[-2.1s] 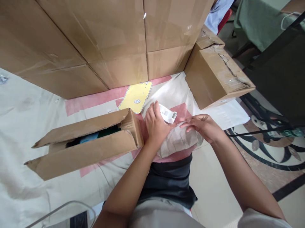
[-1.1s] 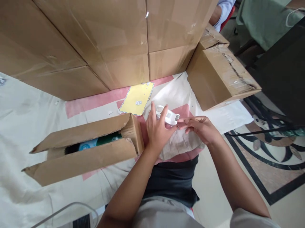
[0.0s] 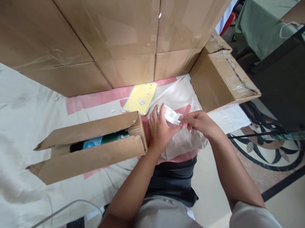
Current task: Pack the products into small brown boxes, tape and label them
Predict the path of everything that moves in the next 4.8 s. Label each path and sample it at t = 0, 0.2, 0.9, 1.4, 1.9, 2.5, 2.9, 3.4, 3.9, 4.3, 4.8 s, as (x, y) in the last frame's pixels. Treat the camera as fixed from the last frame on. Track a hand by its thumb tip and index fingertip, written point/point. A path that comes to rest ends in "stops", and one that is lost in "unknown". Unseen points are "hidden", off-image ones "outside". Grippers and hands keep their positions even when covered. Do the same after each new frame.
left hand: (183, 121)/(163, 104) (181, 122)/(167, 106) (180, 122)/(164, 104) (181, 121)/(165, 105) (180, 121)/(163, 105) (179, 121)/(170, 107) (180, 121)/(168, 105) (176, 122)/(172, 107) (176, 122)/(173, 109) stops
right hand: (179, 118)/(182, 127) (180, 116)/(185, 126) (176, 115)/(183, 126) (175, 114)/(181, 124) (173, 113)/(180, 124) (175, 114)/(179, 122) (176, 116)/(181, 124) (178, 117)/(183, 123) stops

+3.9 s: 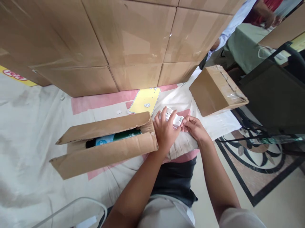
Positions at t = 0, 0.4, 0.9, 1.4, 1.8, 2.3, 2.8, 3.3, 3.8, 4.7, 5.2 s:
small brown cardboard box with green bottle: (108, 144) (108, 144) (108, 144) (108, 144) (108, 144) (108, 144) (108, 144) (108, 144) (112, 150) (114, 137) (114, 136)
strip of clear tape: hidden hidden hidden (184, 124) (194, 134) (184, 168) (183, 201) (158, 196) (100, 210) (107, 152) (110, 143)
left hand: (179, 124)/(176, 112) (178, 124)/(176, 112) (178, 124)/(177, 113) (179, 124)/(177, 113) (197, 138)/(196, 133) (185, 184)/(193, 188) (187, 206)/(189, 199) (149, 212)/(159, 205) (73, 216)/(90, 202) (109, 163)/(106, 143) (108, 160)/(112, 136)
right hand: (182, 120)/(184, 125) (183, 121)/(187, 126) (182, 121)/(188, 128) (188, 123)/(193, 132) (205, 144)/(196, 148) (182, 150)/(176, 156) (188, 188)/(176, 193) (167, 192)/(154, 201) (121, 184)/(119, 151) (133, 140)/(122, 143) (133, 140)/(122, 143)

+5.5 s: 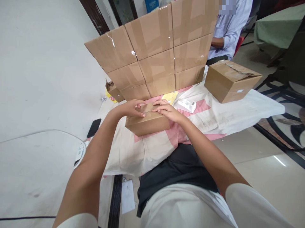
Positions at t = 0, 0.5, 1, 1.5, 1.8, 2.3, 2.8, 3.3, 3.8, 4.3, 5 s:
small brown cardboard box with green bottle: (149, 119) (148, 119) (146, 123) (143, 126) (144, 128) (145, 127) (142, 130) (140, 130) stops
strip of clear tape: (147, 110) (146, 110) (145, 111) (144, 111) (144, 114) (144, 114) (142, 116) (139, 118) (137, 119) stops
small white label sticker: hidden hidden hidden hidden hidden hidden hidden (168, 102) (167, 105) (166, 107) (164, 111)
left hand: (146, 116)/(147, 104) (146, 111)/(146, 107) (145, 112)/(145, 108) (145, 107)/(143, 108) (144, 109)/(142, 109) (144, 109)/(143, 109) (143, 110)/(141, 110) (142, 110)/(139, 110) (140, 112)/(138, 111) stops
right hand: (157, 110)/(152, 113) (160, 111)/(153, 113) (158, 109)/(151, 112) (173, 94)/(171, 95) (177, 98)/(173, 99) (179, 94)/(175, 95) (178, 89)/(176, 89) (167, 101)/(168, 100) (167, 107)/(167, 107) (165, 108)/(164, 107) (163, 110)/(163, 109)

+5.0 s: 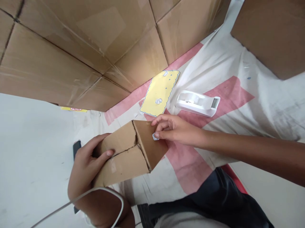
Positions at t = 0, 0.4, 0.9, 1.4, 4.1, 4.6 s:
small brown cardboard box with green bottle: (131, 151) (130, 151) (130, 151) (130, 151) outside outside
left hand: (113, 147)/(111, 139) (113, 146)/(111, 138) (113, 147)/(110, 139) (114, 147)/(110, 138) (118, 127)/(123, 127) (90, 124)/(94, 121)
right hand: (152, 136)/(153, 127) (152, 137)/(158, 132) (158, 141)/(158, 140) (157, 141)/(160, 142) unknown

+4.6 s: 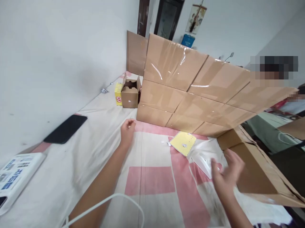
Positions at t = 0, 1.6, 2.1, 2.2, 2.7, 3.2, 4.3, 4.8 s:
small brown cardboard box with torn flap: (131, 92) (171, 182) (201, 196) (201, 196) (198, 195) (188, 185) (179, 163) (193, 168)
yellow snack box: (118, 94) hidden hidden hidden (183, 180) (179, 179) (177, 164) (177, 164)
right hand: (212, 160)/(226, 150) outside/(154, 221) (228, 206)/(233, 185) (223, 203)/(224, 177) (213, 192)/(214, 189) (211, 193)/(215, 189) (197, 177)/(191, 162) (214, 190)/(201, 165)

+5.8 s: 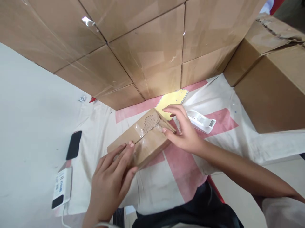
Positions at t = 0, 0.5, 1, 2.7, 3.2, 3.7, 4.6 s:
small brown cardboard box with torn flap: (142, 139) (138, 139) (135, 144) stops
white power bank: (62, 187) (62, 187) (62, 187) (65, 178) (63, 177) (55, 187) hidden
left hand: (136, 164)/(136, 144) (134, 168)/(137, 155) (215, 133)/(200, 111) (79, 177)/(58, 186) (70, 189)/(65, 178) (111, 197)/(107, 194) (217, 124)/(196, 105)
right hand: (165, 127)/(162, 112) (202, 105)/(205, 116) (201, 114)/(211, 122) unknown

